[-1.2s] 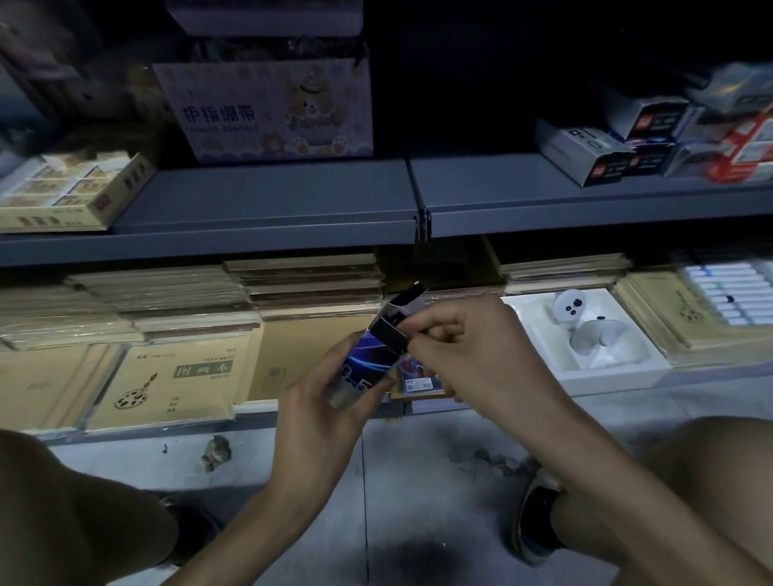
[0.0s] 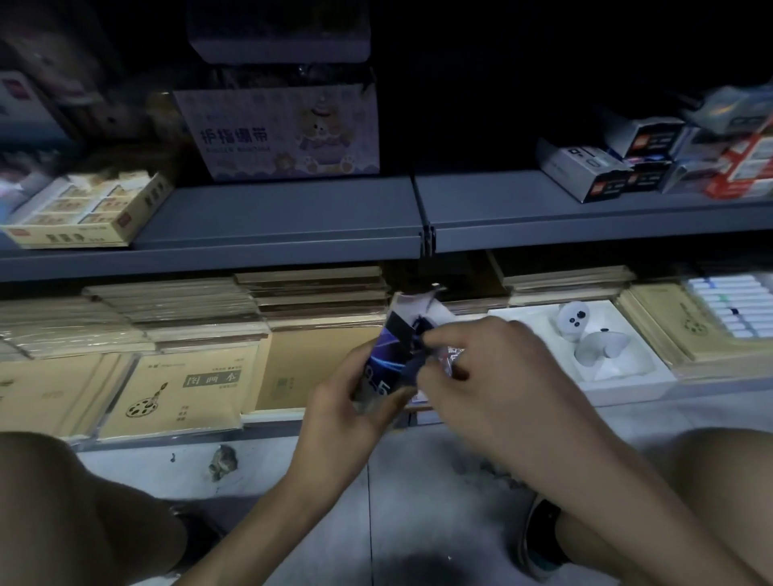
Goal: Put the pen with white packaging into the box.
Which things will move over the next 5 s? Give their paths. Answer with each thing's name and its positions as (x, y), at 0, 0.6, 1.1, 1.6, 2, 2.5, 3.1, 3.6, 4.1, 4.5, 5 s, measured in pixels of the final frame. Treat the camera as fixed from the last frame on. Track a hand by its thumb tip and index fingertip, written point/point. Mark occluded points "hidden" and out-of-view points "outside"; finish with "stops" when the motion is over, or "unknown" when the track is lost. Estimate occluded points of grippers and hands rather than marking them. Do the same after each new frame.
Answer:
holographic blue pen refill box: (394, 353) (377, 378) (371, 404) (378, 425) (374, 420) (370, 420) (376, 416) (378, 308) (567, 173) (621, 128) (620, 136)
left hand: (406, 388)/(397, 341) (385, 352)/(311, 255) (369, 363)/(353, 290) (383, 377)/(384, 320) (379, 372)/(371, 313) (377, 378)/(350, 290) (370, 363)/(354, 297) (355, 264)/(315, 209) (595, 193)/(543, 122) (643, 114)/(567, 123) (632, 165)/(628, 140)
right hand: (427, 363)/(427, 371) (393, 310)/(380, 264) (389, 323)/(370, 286) (409, 271)/(397, 250) (388, 292)/(378, 268) (388, 300)/(378, 292) (392, 320)/(386, 285) (413, 354)/(413, 305) (589, 256)/(596, 219) (633, 160)/(644, 140) (619, 158)/(644, 139)

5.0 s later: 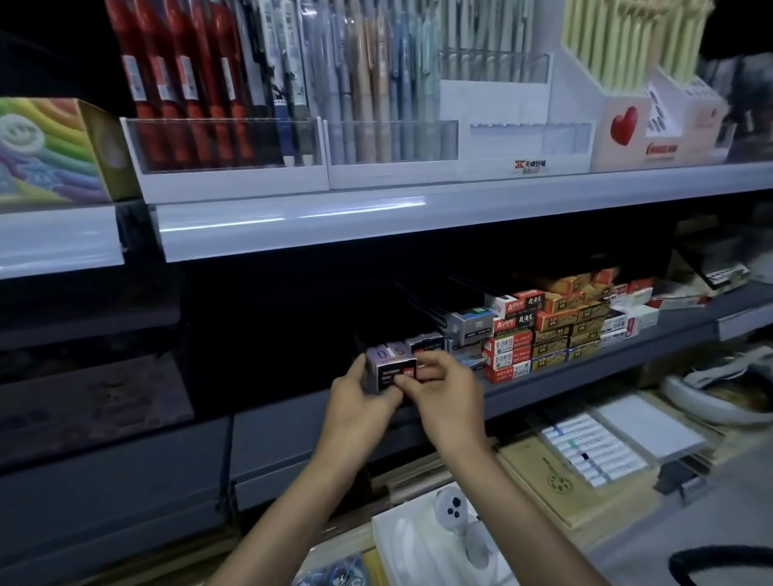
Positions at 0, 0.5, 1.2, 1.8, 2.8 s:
left hand: (398, 387)/(397, 361) (389, 390)/(374, 364) (388, 380)/(369, 352) (391, 380)/(363, 349) (388, 384)/(362, 353)
right hand: (396, 376)/(411, 356) (423, 389)/(419, 371) (422, 378)/(430, 367) (457, 339)/(476, 332) (451, 341)/(456, 333)

